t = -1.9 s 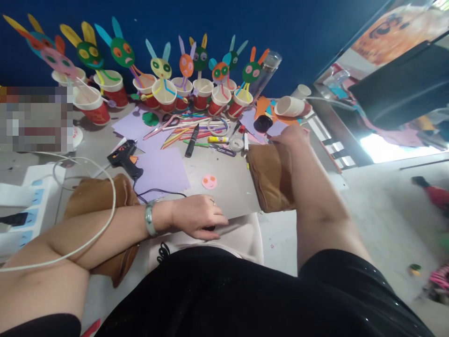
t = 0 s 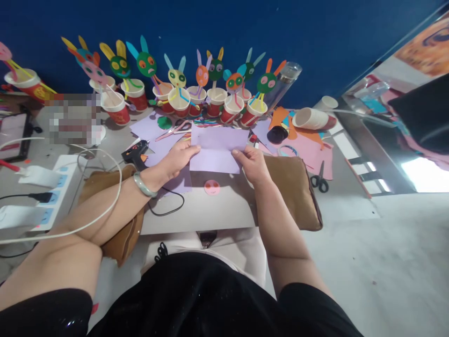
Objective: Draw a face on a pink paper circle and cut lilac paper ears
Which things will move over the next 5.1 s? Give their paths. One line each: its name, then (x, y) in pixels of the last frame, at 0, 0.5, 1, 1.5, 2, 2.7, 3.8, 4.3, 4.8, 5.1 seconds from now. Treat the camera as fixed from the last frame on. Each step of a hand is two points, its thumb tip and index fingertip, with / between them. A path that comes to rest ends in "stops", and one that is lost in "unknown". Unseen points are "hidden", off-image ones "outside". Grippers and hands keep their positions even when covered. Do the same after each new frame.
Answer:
lilac paper sheet: (218, 150) (219, 155) (219, 156) (219, 164) (222, 164) (222, 169) (223, 179) (222, 176) (221, 161) (224, 161)
left hand: (205, 149)/(202, 152) (208, 148)/(202, 155) (209, 148)/(204, 155) (207, 155)/(209, 148) (200, 137)/(207, 146) (213, 165)/(205, 164) (216, 179)/(201, 183) (209, 191)/(217, 158) (206, 155)/(204, 156) (207, 152)/(206, 156)
right hand: (229, 151)/(230, 153) (233, 154)/(233, 155) (236, 150)/(232, 153) (232, 154)/(233, 153) (237, 152)/(242, 156) (228, 159)/(229, 157) (230, 161)/(230, 159) (226, 158)/(230, 159) (238, 151)/(228, 153) (232, 158)/(228, 155)

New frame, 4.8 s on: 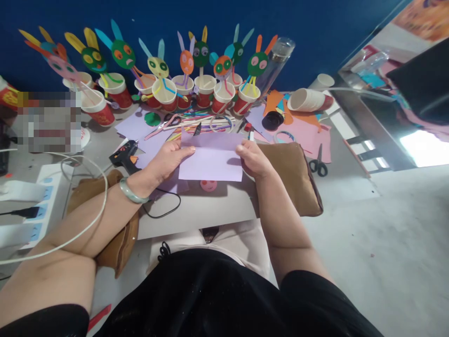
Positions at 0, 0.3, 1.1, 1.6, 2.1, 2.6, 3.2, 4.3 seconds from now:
lilac paper sheet: (211, 157) (214, 157) (210, 171) (207, 188) (213, 186) (211, 183) (211, 165) (210, 187)
left hand: (198, 150)/(196, 151) (199, 148)/(198, 151) (201, 156)/(198, 152) (207, 170)/(203, 169) (202, 161)/(196, 170) (203, 163)/(197, 169) (193, 148)/(190, 154) (209, 174)/(204, 175)
right hand: (231, 143)/(221, 146) (225, 152)/(222, 148) (250, 155)/(227, 158) (207, 171)/(212, 175) (208, 170)/(214, 173) (210, 168)/(218, 171) (230, 148)/(236, 152) (214, 158)/(225, 162)

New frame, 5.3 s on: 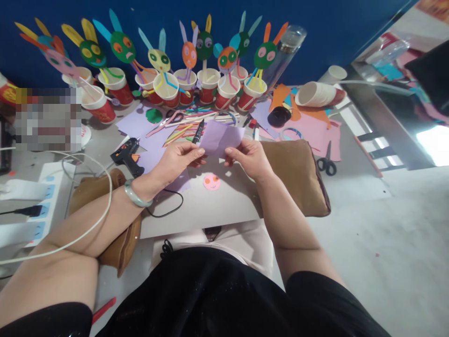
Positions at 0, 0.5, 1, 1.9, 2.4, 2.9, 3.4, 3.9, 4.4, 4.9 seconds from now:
lilac paper sheet: (221, 139) (219, 139) (218, 148) (215, 146) (220, 151) (219, 152) (216, 155) (199, 140) (203, 142) (199, 134)
left hand: (212, 149)/(204, 155) (210, 148)/(202, 156) (213, 154)/(203, 157) (208, 153)/(201, 153) (212, 157)/(201, 159) (210, 155)/(200, 159) (214, 162)/(209, 163) (197, 148)/(196, 144) (202, 151)/(199, 145) (199, 147)/(198, 141)
right hand: (224, 149)/(228, 154) (221, 153)/(229, 155) (219, 153)/(225, 156) (220, 151)/(227, 157) (233, 137)/(239, 148) (218, 158)/(220, 158) (217, 158)/(219, 159) (223, 145)/(222, 131) (215, 160)/(217, 139) (212, 165)/(213, 159)

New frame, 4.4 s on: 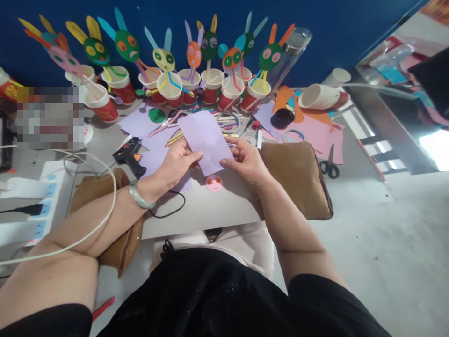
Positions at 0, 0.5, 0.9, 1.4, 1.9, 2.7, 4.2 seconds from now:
lilac paper sheet: (206, 142) (203, 135) (209, 134) (216, 138) (215, 136) (229, 127) (223, 157)
left hand: (205, 152)/(202, 145) (202, 147)/(201, 142) (209, 148)/(204, 152) (198, 143)/(194, 141) (195, 141)/(194, 136) unknown
right hand: (219, 161)/(220, 140) (216, 167)/(216, 160) (231, 144)/(236, 150) (236, 140)/(245, 147) (233, 144)/(239, 129) (236, 141)/(236, 147) (238, 167)/(231, 170)

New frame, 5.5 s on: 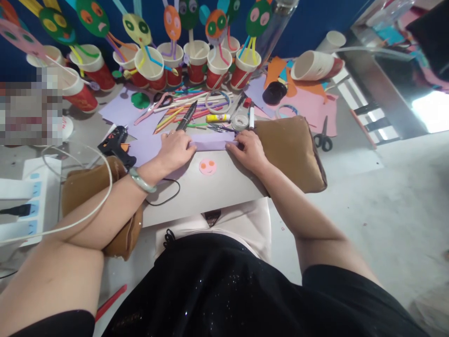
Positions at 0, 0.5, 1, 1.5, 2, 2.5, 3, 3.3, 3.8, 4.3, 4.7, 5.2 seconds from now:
lilac paper sheet: (212, 140) (211, 140) (211, 142) (211, 141) (211, 142) (216, 140) (219, 140) (215, 139) (214, 140) (213, 141) (213, 138) (207, 132)
left hand: (193, 146)/(188, 152) (191, 145)/(185, 153) (192, 145)/(184, 155) (191, 146)/(185, 154) (189, 147)/(187, 153) (204, 148)/(209, 149) (206, 151)/(215, 148) (208, 151)/(216, 148) (198, 149)/(199, 155) (184, 151)/(186, 158) (195, 134)/(195, 137) (191, 101)/(185, 119)
right hand: (226, 144)/(232, 148) (230, 142)/(235, 146) (229, 141)/(235, 147) (229, 141)/(234, 146) (230, 141)/(234, 146) (231, 141)/(234, 144) (232, 142)/(233, 143) (219, 162)/(217, 154) (227, 153)/(221, 155) (230, 147)/(228, 155) (235, 132)/(232, 134) (225, 122)/(230, 124)

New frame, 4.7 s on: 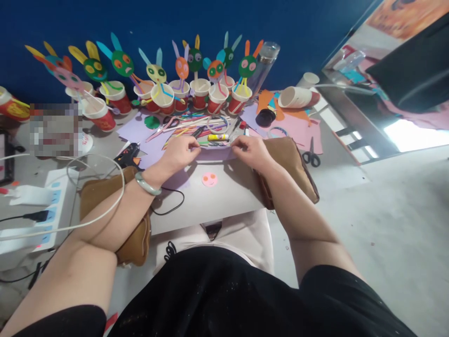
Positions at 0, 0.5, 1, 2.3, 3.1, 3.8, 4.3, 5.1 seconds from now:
lilac paper sheet: (214, 154) (209, 149) (203, 171) (213, 165) (217, 153) (213, 172) (213, 172) (209, 161)
left hand: (199, 150)/(198, 153) (196, 124)/(191, 138) (208, 162)/(205, 165) (202, 157)/(199, 161) (204, 144)/(199, 148) (212, 160)/(205, 166) (211, 161)/(207, 166) (205, 126)/(213, 155)
right hand: (233, 149)/(230, 151) (224, 141)/(228, 142) (217, 158)/(215, 160) (230, 150)/(230, 153) (237, 142)/(238, 145) (223, 159)/(222, 163) (223, 162)/(224, 166) (233, 148)/(233, 152)

